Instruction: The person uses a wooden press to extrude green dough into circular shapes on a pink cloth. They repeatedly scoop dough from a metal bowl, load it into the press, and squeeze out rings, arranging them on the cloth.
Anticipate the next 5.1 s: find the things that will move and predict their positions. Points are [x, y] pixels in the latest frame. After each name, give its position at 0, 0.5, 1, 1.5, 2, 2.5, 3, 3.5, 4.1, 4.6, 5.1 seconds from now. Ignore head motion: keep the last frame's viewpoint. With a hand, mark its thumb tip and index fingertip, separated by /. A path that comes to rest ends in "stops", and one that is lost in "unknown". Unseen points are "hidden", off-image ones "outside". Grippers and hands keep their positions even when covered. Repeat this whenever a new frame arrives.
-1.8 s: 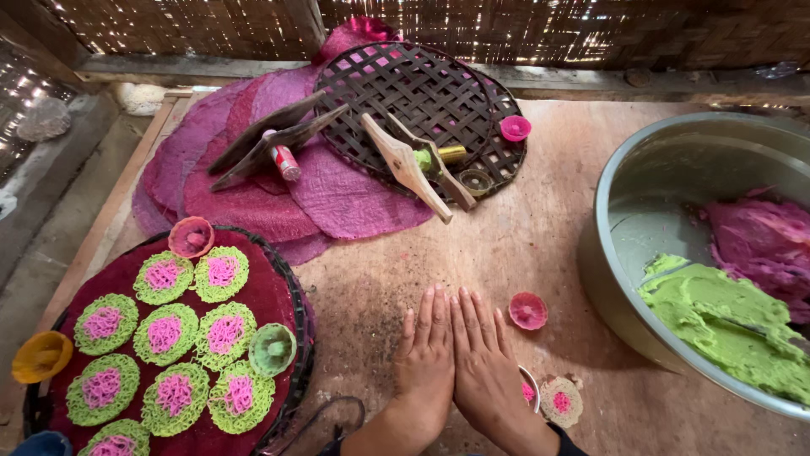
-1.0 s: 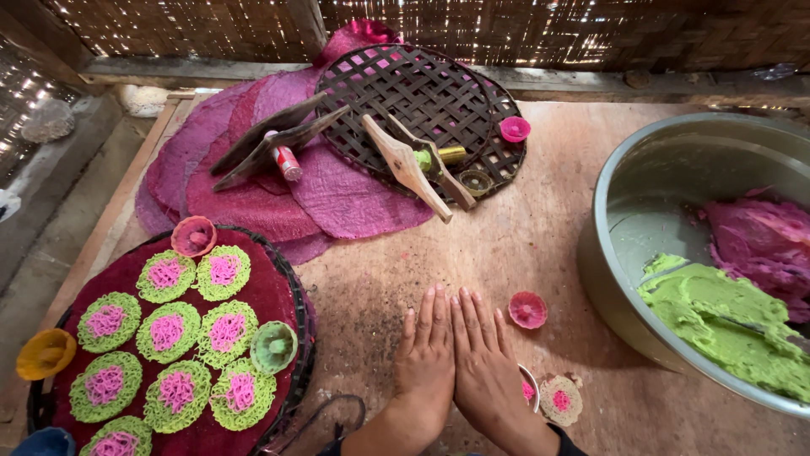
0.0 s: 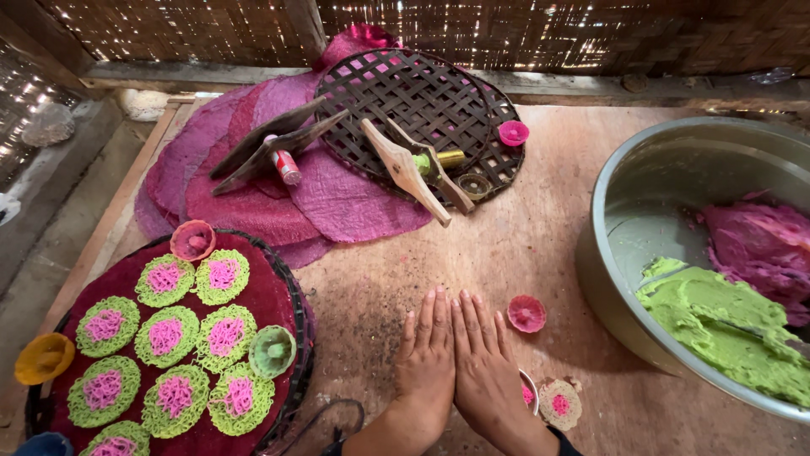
light wooden press with plunger: [402, 170] [402, 170] [402, 170] [402, 170] [443, 128] [484, 164] [519, 265] [477, 329] [542, 310] [514, 181] [508, 194]
wooden press half with brass barrel: [435, 165] [435, 165] [435, 165] [435, 165] [473, 140] [486, 201] [497, 251] [451, 311] [503, 246] [547, 192] [543, 197]
dark woven bamboo tray: [401, 117] [401, 117] [401, 117] [401, 117] [395, 108] [396, 110] [400, 123] [417, 164] [417, 152] [429, 64] [512, 200]
dark woven bamboo tray: [435, 142] [435, 142] [435, 142] [435, 142] [435, 142] [435, 142] [433, 144] [457, 180] [459, 201] [453, 192] [453, 192]
left hand: [443, 347]/[445, 300] [444, 347]/[447, 299] [442, 341]/[445, 295] [406, 212]/[377, 186] [411, 171]/[386, 143] [427, 181]/[393, 152] [432, 194]/[397, 166] [461, 235]/[421, 201] [467, 196]/[422, 176] [410, 180]/[388, 149] [440, 353]/[437, 332]
right hand: [459, 355]/[459, 302] [461, 354]/[461, 302] [457, 349]/[457, 298] [415, 202]/[446, 145] [454, 193]/[487, 134] [486, 241]/[516, 188] [508, 334]/[528, 286] [455, 402]/[480, 350] [534, 390]/[569, 330] [509, 234]/[554, 183] [502, 380]/[494, 333]

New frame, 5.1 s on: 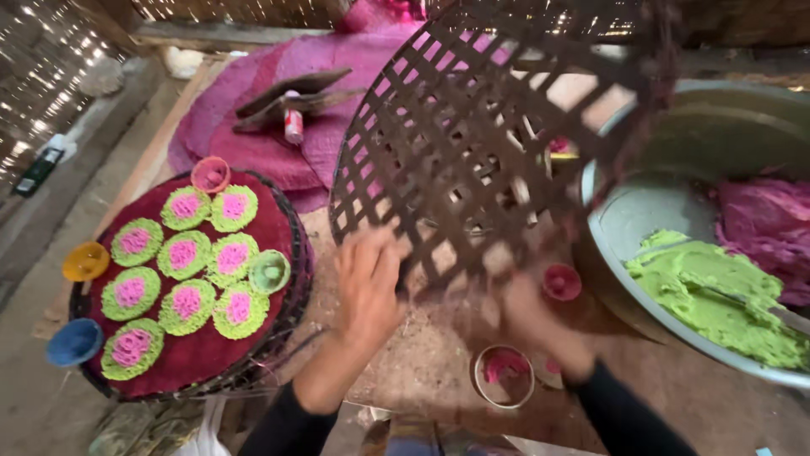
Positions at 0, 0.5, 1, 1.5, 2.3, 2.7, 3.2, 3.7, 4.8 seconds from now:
dark woven bamboo tray: [494, 146] [502, 308] [445, 416] [448, 384] [468, 337] stops
round pink cloth: [339, 133] [339, 133] [339, 133] [339, 133] [339, 133] [339, 133] [358, 153] [323, 192] [436, 417]
white ring mold: [504, 376] [512, 380] [521, 383] [532, 388] [434, 265] [395, 217] [406, 205] [410, 184] [527, 400]
dark wooden press with red can: [292, 104] [292, 104] [292, 104] [292, 104] [292, 104] [292, 104] [292, 104] [287, 135] [290, 140]
left hand: [409, 271]/[405, 246] [382, 409]/[375, 411] outside outside [302, 266]/[288, 229] [351, 174]/[346, 181] [347, 180]/[352, 183] [364, 212]/[371, 202] [384, 405]/[388, 403]
right hand: [481, 328]/[477, 282] [537, 391]/[542, 363] [625, 393]/[636, 364] [492, 447]/[497, 412] [379, 259]/[385, 237] [380, 185]/[370, 181] [419, 176]/[402, 176] [412, 151]/[388, 165] [512, 426]/[525, 391]

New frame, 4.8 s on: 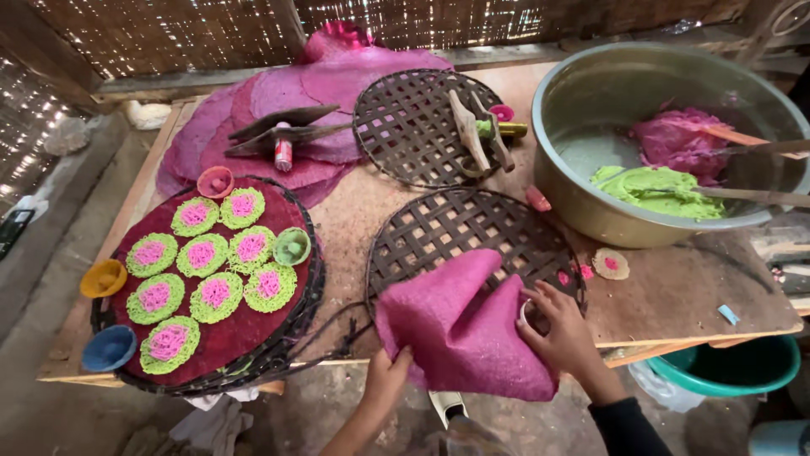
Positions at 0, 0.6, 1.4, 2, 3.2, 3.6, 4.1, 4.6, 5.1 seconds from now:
light wooden press with plunger: [468, 129] [468, 129] [468, 129] [468, 129] [459, 120] [532, 135] [600, 285] [536, 270] [466, 286]
wooden press half with brass barrel: [496, 132] [496, 132] [496, 132] [496, 132] [485, 121] [504, 146] [553, 286] [494, 291] [446, 313]
round pink cloth: [462, 327] [487, 209] [467, 290] [471, 294] [474, 273] stops
white ring mold: [532, 317] [649, 289] [471, 326] [477, 313] [477, 313] [477, 313] [490, 321] [447, 330] [447, 330]
left hand: [410, 346]/[413, 348] [483, 184]/[492, 175] [446, 374]/[421, 344] [410, 346]/[401, 354] [418, 366]/[416, 378] [414, 356]/[409, 359] [464, 338]/[468, 338] [428, 275]/[395, 223] [321, 251]/[346, 252]
right hand: [525, 325]/[529, 294] [678, 279]/[663, 243] [463, 333]/[460, 290] [546, 252]/[551, 247] [466, 158]/[494, 126] [544, 210]/[538, 189] [618, 385]/[592, 364] [598, 364]/[555, 327] [526, 296]/[525, 324]

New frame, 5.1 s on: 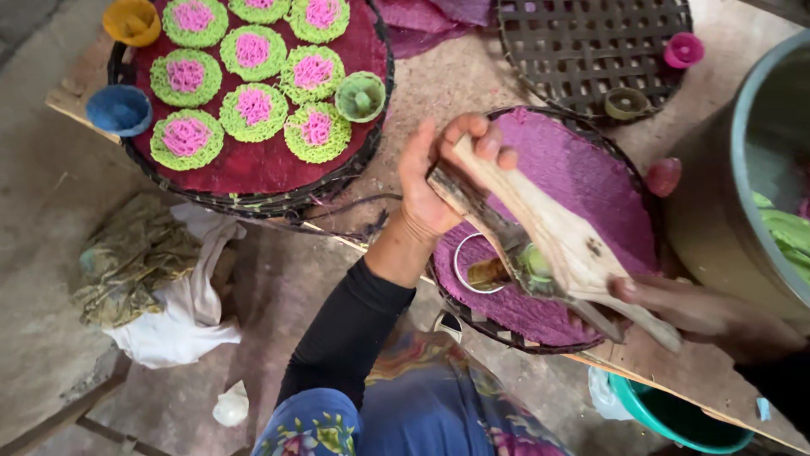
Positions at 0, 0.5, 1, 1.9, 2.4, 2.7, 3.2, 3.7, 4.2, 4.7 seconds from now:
light wooden press with plunger: [567, 243] [516, 237] [537, 241] [563, 236] [505, 185] [507, 195] [490, 189] [597, 289] [748, 268] outside
wooden press half with brass barrel: [519, 257] [476, 244] [503, 252] [525, 247] [393, 127] [395, 139] [450, 185] [514, 240] [561, 278] [549, 270]
white ring mold: [483, 263] [483, 263] [483, 263] [483, 263] [485, 261] [489, 262] [539, 285] stops
left hand: [420, 113]/[456, 131] [413, 142]/[429, 159] [435, 151]/[446, 169] [395, 148]/[464, 132] [518, 218]/[507, 177] [522, 227]/[512, 187] [517, 215]/[504, 177] [629, 263]/[656, 229] [528, 296]/[536, 287] [543, 296]/[541, 271]
right hand: [613, 282]/[583, 305] [560, 259]/[556, 299] [573, 260]/[598, 311] [595, 266]/[610, 310] [492, 299]/[497, 230] [495, 297]/[496, 238] [538, 319]/[567, 245] [762, 247]/[722, 263] [684, 297]/[747, 249] outside

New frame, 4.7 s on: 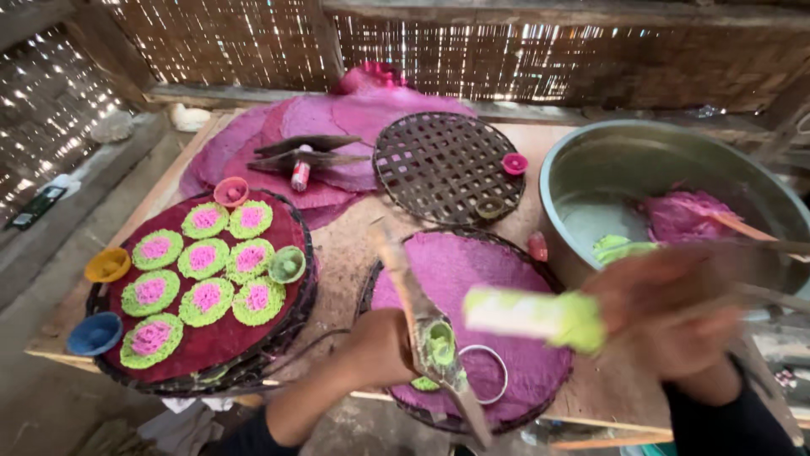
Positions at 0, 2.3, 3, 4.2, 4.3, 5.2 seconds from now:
light wooden press with plunger: [607, 323] [365, 286] [364, 287] [449, 207] [457, 198] [404, 200]
wooden press half with brass barrel: [434, 342] [432, 359] [427, 361] [489, 269] [496, 258] [454, 248]
long wooden spatula: [766, 295] [738, 277] [731, 251] [726, 274] [682, 273] [558, 276]
left hand: [441, 365]/[437, 346] [336, 323]/[354, 335] [338, 321]/[360, 332] [470, 256]/[443, 234] [487, 242]/[457, 222] [460, 251]/[452, 232]
right hand: [659, 326]/[619, 301] [685, 257]/[687, 263] [730, 252]/[724, 258] [736, 279]/[707, 273] [716, 282]/[684, 270] [544, 286]/[514, 250]

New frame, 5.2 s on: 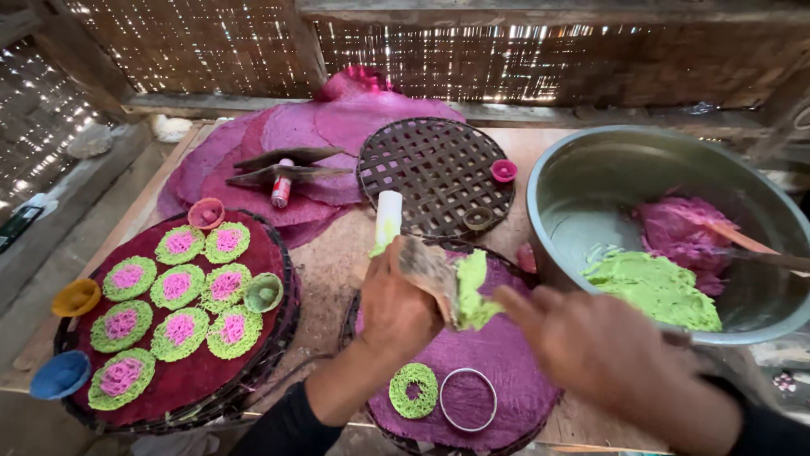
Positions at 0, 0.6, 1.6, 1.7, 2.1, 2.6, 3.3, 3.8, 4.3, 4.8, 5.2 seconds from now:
light wooden press with plunger: [387, 234] [388, 224] [456, 373] [452, 383] [614, 345] [556, 384] [544, 366] [532, 400] [524, 400] [511, 385] [519, 404]
wooden press half with brass barrel: [443, 286] [422, 276] [347, 288] [359, 296] [431, 342] [466, 407] [493, 387] [492, 410] [489, 409] [475, 389] [482, 410]
long wooden spatula: [557, 317] [512, 312] [730, 342] [730, 342] [730, 342] [730, 342] hidden hidden hidden hidden hidden
left hand: [450, 289]/[440, 269] [404, 263]/[388, 246] [369, 342]/[383, 318] [372, 343]/[390, 323] [453, 353]/[424, 324] [487, 439]/[473, 410] [365, 285]/[432, 234] [412, 307]/[438, 302] [422, 314]/[432, 313] [414, 302]/[421, 302] [406, 312]/[433, 309]
right hand: [543, 325]/[509, 283] [530, 337]/[532, 312] [479, 399]/[449, 392] [466, 410]/[417, 430] [626, 374]/[592, 314] outside/[577, 355] [637, 448]/outside [604, 431]/outside [577, 423]/outside [547, 410]/[561, 426] [571, 431]/outside

